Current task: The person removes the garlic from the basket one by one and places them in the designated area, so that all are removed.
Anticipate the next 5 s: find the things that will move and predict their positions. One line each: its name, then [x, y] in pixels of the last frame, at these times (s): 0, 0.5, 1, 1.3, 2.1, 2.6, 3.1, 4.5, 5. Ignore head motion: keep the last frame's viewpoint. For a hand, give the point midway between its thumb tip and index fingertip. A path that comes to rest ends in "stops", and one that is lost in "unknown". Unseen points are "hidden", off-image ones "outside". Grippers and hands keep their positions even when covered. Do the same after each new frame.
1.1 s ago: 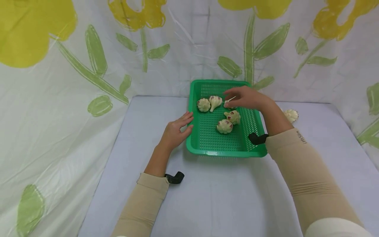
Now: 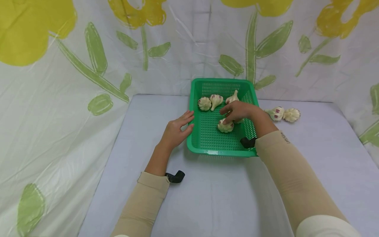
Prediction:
white garlic bulb with purple marks: [225, 126] [225, 126] [225, 125] [224, 125] [225, 124] [224, 122] [223, 121] [220, 106] [221, 101]
right hand: [219, 117] [220, 122] [221, 126] [220, 125] [220, 123] [220, 123] [218, 121] [215, 104] [216, 101]

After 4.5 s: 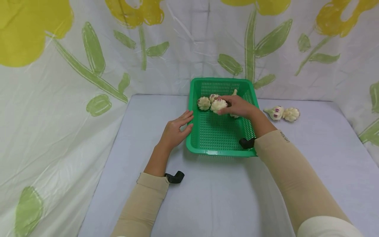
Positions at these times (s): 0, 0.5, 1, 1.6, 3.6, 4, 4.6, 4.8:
white garlic bulb with purple marks: [219, 106] [220, 101] [228, 96] [260, 86] [312, 120] [311, 120] stops
right hand: [214, 104] [215, 101] [223, 95] [253, 85] [310, 118] [307, 118] [311, 119] [310, 118]

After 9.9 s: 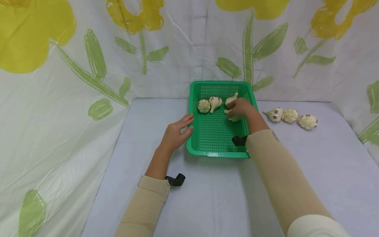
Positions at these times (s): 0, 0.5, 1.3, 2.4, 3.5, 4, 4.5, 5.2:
white garlic bulb with purple marks: [234, 115] [229, 117] [227, 116] [226, 115] [221, 108] [220, 105] [221, 103] [221, 101]
right hand: [224, 110] [223, 117] [224, 115] [223, 115] [218, 111] [217, 103] stops

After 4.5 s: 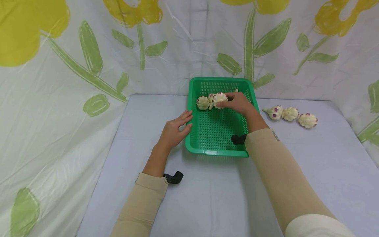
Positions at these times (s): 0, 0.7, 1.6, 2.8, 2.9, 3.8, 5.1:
white garlic bulb with purple marks: [220, 100] [220, 98] [222, 93] [267, 71] [273, 72] [282, 114] [285, 128]
right hand: [217, 99] [216, 98] [216, 95] [261, 71] [267, 73] [278, 112] [280, 126]

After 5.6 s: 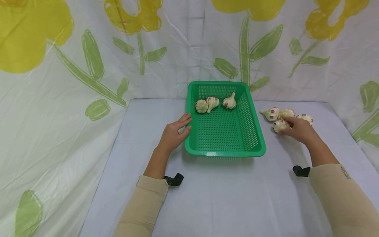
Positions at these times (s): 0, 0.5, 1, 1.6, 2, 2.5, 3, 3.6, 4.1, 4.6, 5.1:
right hand: [278, 124] [279, 123] [279, 123] [280, 123] [280, 123] [281, 123] [284, 117] [277, 116] [266, 110] [253, 101] [237, 96]

